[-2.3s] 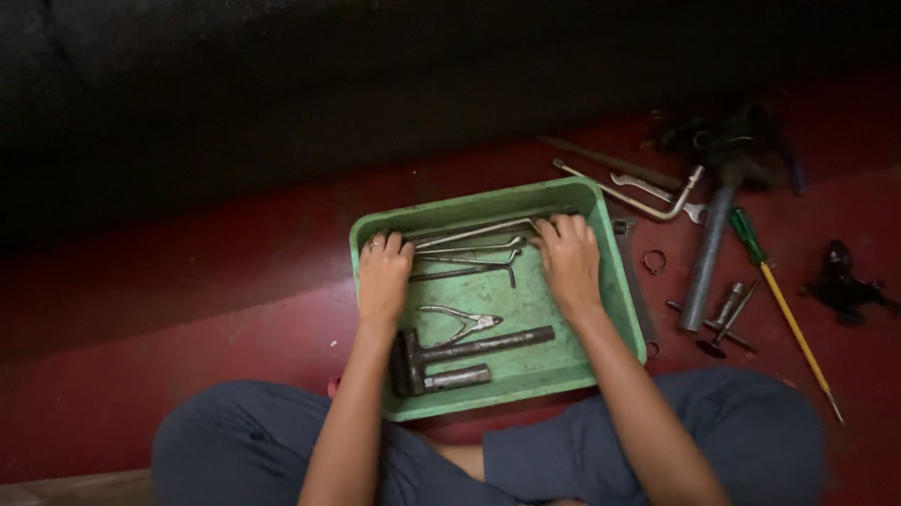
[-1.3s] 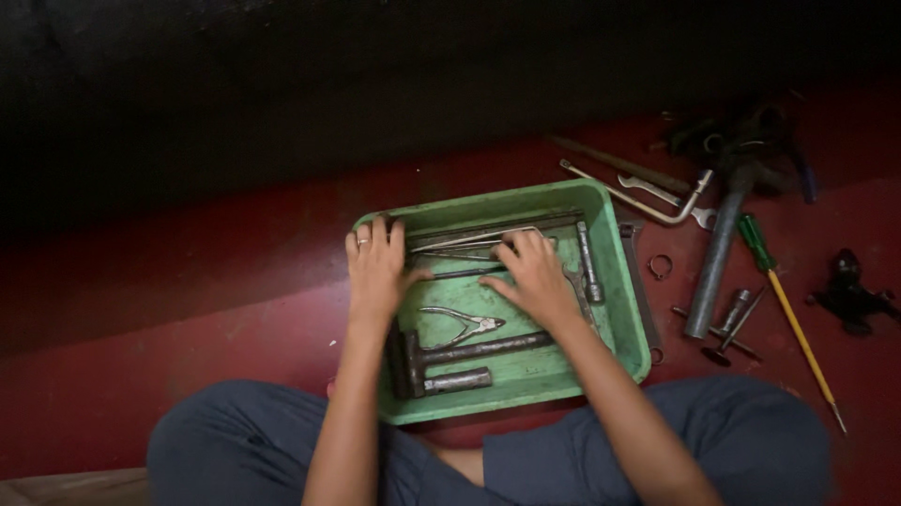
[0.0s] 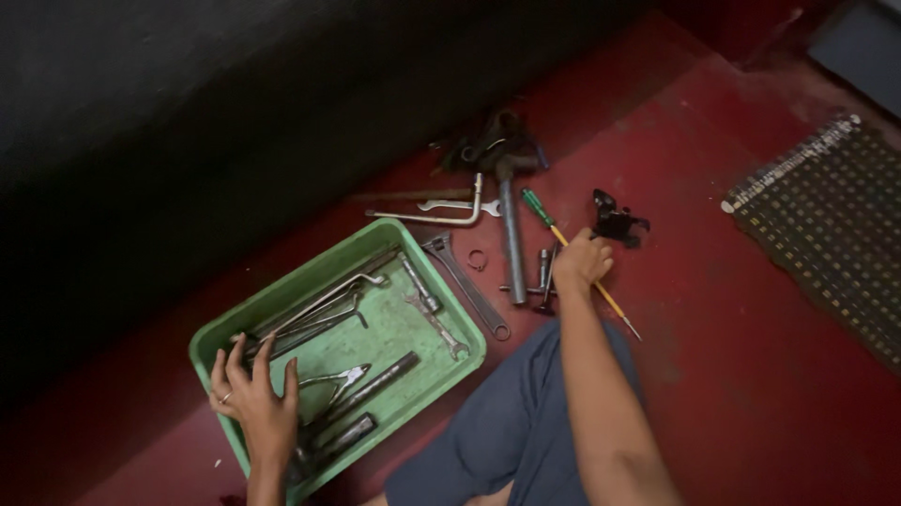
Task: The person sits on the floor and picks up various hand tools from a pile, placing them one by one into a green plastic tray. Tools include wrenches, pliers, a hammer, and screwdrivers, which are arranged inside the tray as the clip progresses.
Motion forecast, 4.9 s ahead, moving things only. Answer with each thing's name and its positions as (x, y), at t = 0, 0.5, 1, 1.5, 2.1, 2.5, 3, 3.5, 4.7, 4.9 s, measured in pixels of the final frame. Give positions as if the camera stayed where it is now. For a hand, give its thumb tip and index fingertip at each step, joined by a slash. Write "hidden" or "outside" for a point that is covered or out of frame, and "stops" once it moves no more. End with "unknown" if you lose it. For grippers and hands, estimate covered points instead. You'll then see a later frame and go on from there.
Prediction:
small metal ring clamp: (477, 260) (448, 298) (412, 345) (391, 362) (356, 351) hidden hidden hidden hidden hidden
dull grey open-end wrench: (436, 326) (436, 326) (436, 326) (436, 326) (434, 332) (433, 336) (393, 334) (394, 356) (396, 403) (413, 384)
left hand: (296, 366)/(271, 339) (278, 370)/(256, 351) (292, 364)/(273, 344) (371, 358)/(395, 350) (362, 339)/(366, 330) (403, 321)/(399, 303) (384, 332)/(380, 326) (363, 347)/(365, 343) (353, 393)/(353, 385) (400, 351)/(393, 344)
right hand: (568, 244)/(583, 233) (472, 271)/(462, 254) (414, 357)/(407, 323) (388, 382)/(387, 336) (415, 305)/(416, 305) (462, 264)/(471, 255) (405, 322)/(402, 307) (406, 314)/(410, 311) (432, 370)/(409, 369) (455, 300)/(442, 288)

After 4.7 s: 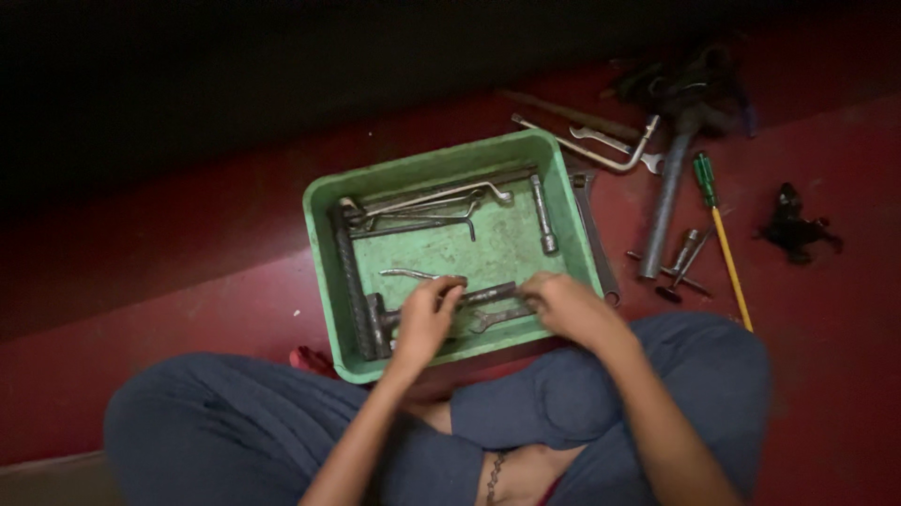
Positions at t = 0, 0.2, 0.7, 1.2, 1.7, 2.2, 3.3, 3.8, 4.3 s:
small metal ring clamp: hidden hidden (549, 266) (552, 274) (562, 272) (560, 284) stops
green-handled yellow screwdriver: (725, 242) (725, 242) (725, 242) (725, 242) (718, 248) (698, 201) (260, 254) hidden hidden
left hand: (460, 287)/(460, 280) (519, 267)/(512, 258) (543, 271)/(542, 253) (551, 271)/(543, 265) (560, 263)/(550, 240) (535, 271)/(519, 250) (280, 236)/(265, 227) (280, 252)/(263, 243) (275, 241)/(257, 235)
right hand: (546, 299)/(523, 288) (614, 241)/(604, 223) (682, 206)/(684, 194) (595, 215)/(623, 209) (692, 194)/(722, 193) (600, 185)/(600, 165) (777, 254)/(798, 253) (602, 91)/(613, 71) (607, 124)/(620, 100)

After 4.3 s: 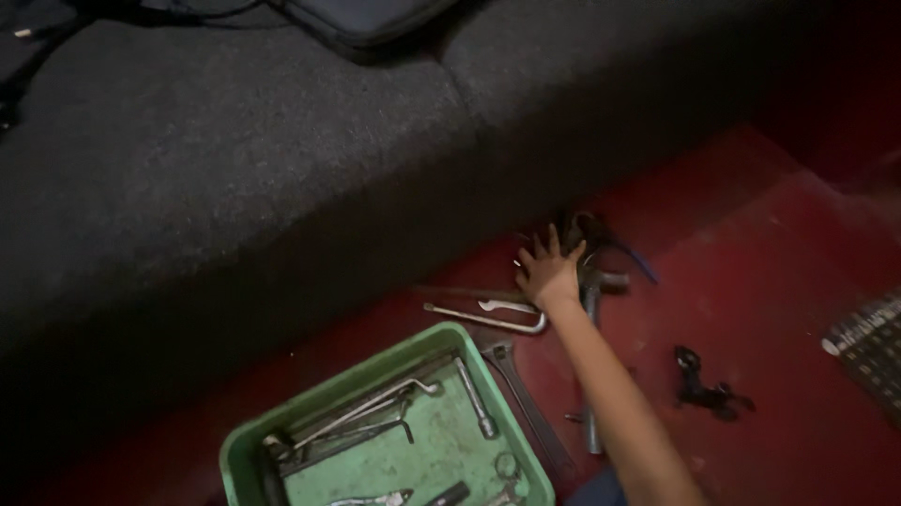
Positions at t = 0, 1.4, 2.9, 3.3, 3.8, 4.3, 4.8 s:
flat notched multi-spanner: hidden hidden outside (477, 434) (462, 415) (457, 426) (457, 426)
right hand: (518, 276)/(523, 251) (450, 266)/(451, 255) outside/(379, 494) (484, 444)/(478, 428) (464, 441)/(464, 413) (583, 342)/(579, 331) (553, 342)/(549, 332)

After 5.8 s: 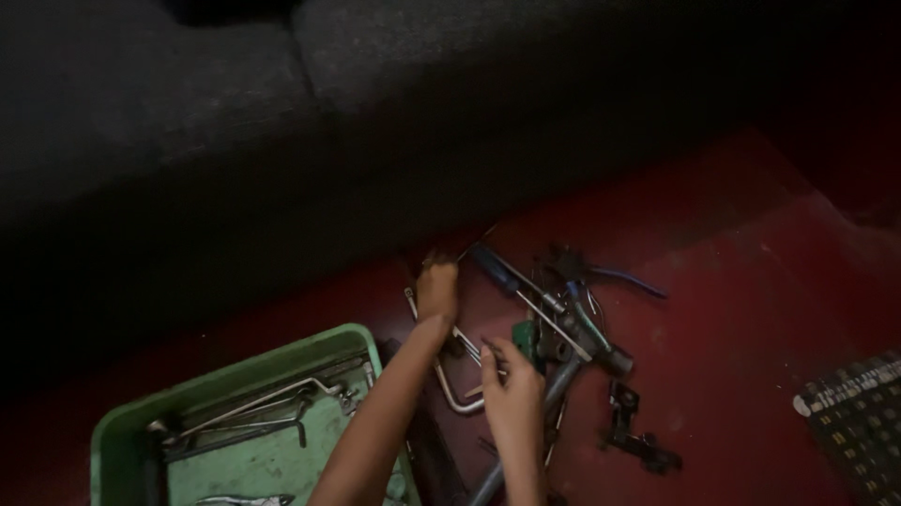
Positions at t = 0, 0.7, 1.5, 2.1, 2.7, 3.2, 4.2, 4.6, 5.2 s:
shiny open-end wrench with blue sticker: (459, 346) (459, 346) (459, 346) (459, 346) (459, 346) (459, 346) (459, 346) (459, 346) (478, 323)
thin metal rod with small bits: (474, 245) (442, 296) outside outside outside (230, 456) hidden hidden hidden
left hand: (442, 274)/(451, 263) (423, 357)/(424, 332) outside outside outside outside outside outside/(116, 495) outside/(134, 493)
right hand: (486, 352)/(488, 342) (431, 375)/(427, 353) outside outside outside (216, 487)/(224, 476) (381, 368)/(392, 354) (505, 338)/(523, 329) (497, 336)/(518, 323)

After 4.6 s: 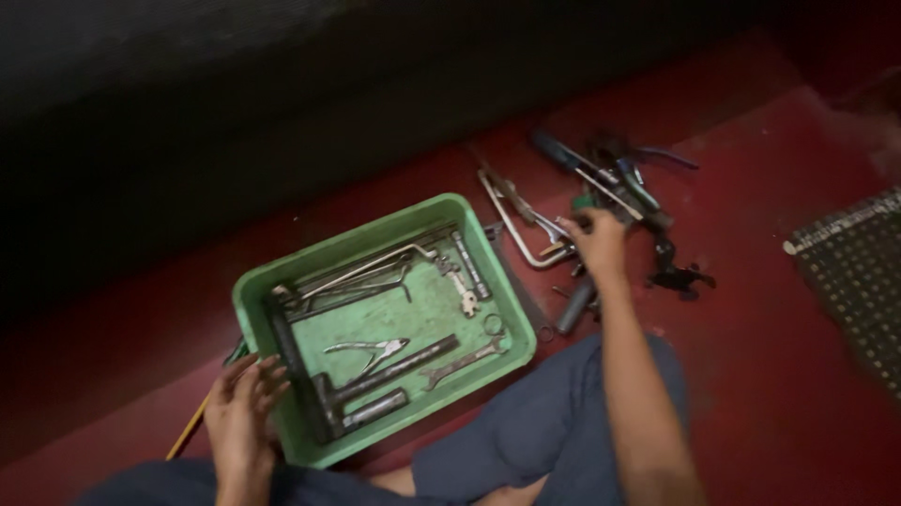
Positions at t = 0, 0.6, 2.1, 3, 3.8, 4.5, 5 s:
shiny open-end wrench with blue sticker: (538, 221) (536, 215) hidden (337, 324) (347, 310) stops
slim T-handle socket wrench: (544, 242) (537, 254) (536, 244) (536, 244) (536, 244) (533, 226) (417, 298)
left hand: (250, 371)/(252, 359) (263, 371)/(264, 360) (270, 364)/(272, 353) (310, 371)/(308, 338) (338, 352)/(325, 312) (342, 335)/(334, 313) (431, 351)/(427, 339)
right hand: (565, 222)/(578, 215) (547, 230)/(563, 219) (616, 222)/(644, 203) (357, 316)/(355, 302) (578, 254)/(589, 245) (546, 259)/(538, 255) (441, 334)/(430, 328)

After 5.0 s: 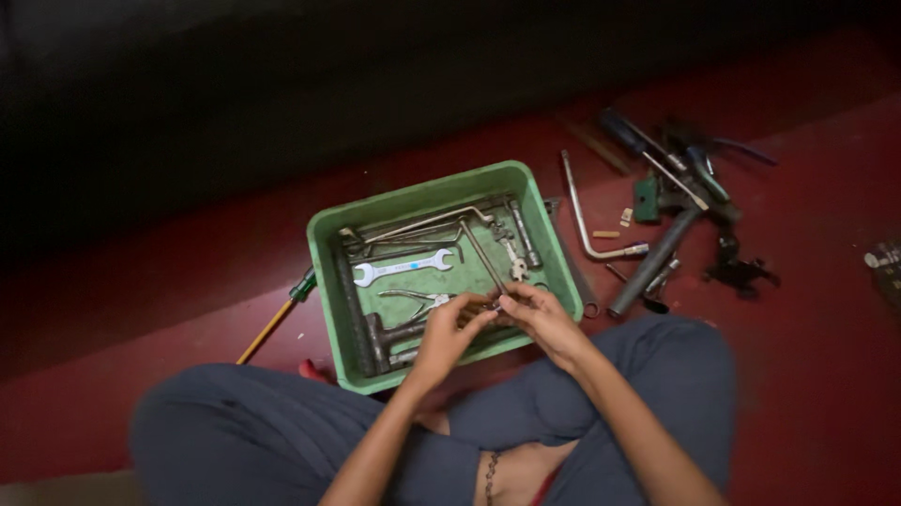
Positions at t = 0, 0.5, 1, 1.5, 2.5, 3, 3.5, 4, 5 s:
small metal ring clamp: (542, 295) (542, 295) (542, 295) (542, 295) (542, 295) (542, 295) hidden hidden (457, 338)
slim T-handle socket wrench: (484, 261) (435, 321) (468, 313) (479, 335) (528, 264) (507, 321) (507, 324) (503, 325) (514, 313)
left hand: (491, 314)/(487, 303) (442, 327)/(446, 328) (440, 320)/(453, 322) (454, 339)/(456, 324) (467, 298)/(465, 269) (481, 338)/(483, 329) (464, 344)/(482, 336) (466, 344)/(487, 335) (411, 302)/(410, 287)
right hand: (504, 298)/(491, 293) (526, 277)/(524, 258) (497, 310)/(492, 293) (508, 335)/(501, 321) (532, 272)/(533, 256) (543, 305)/(550, 290) (534, 294)/(542, 288) (528, 290)/(532, 287) (476, 337)/(466, 326)

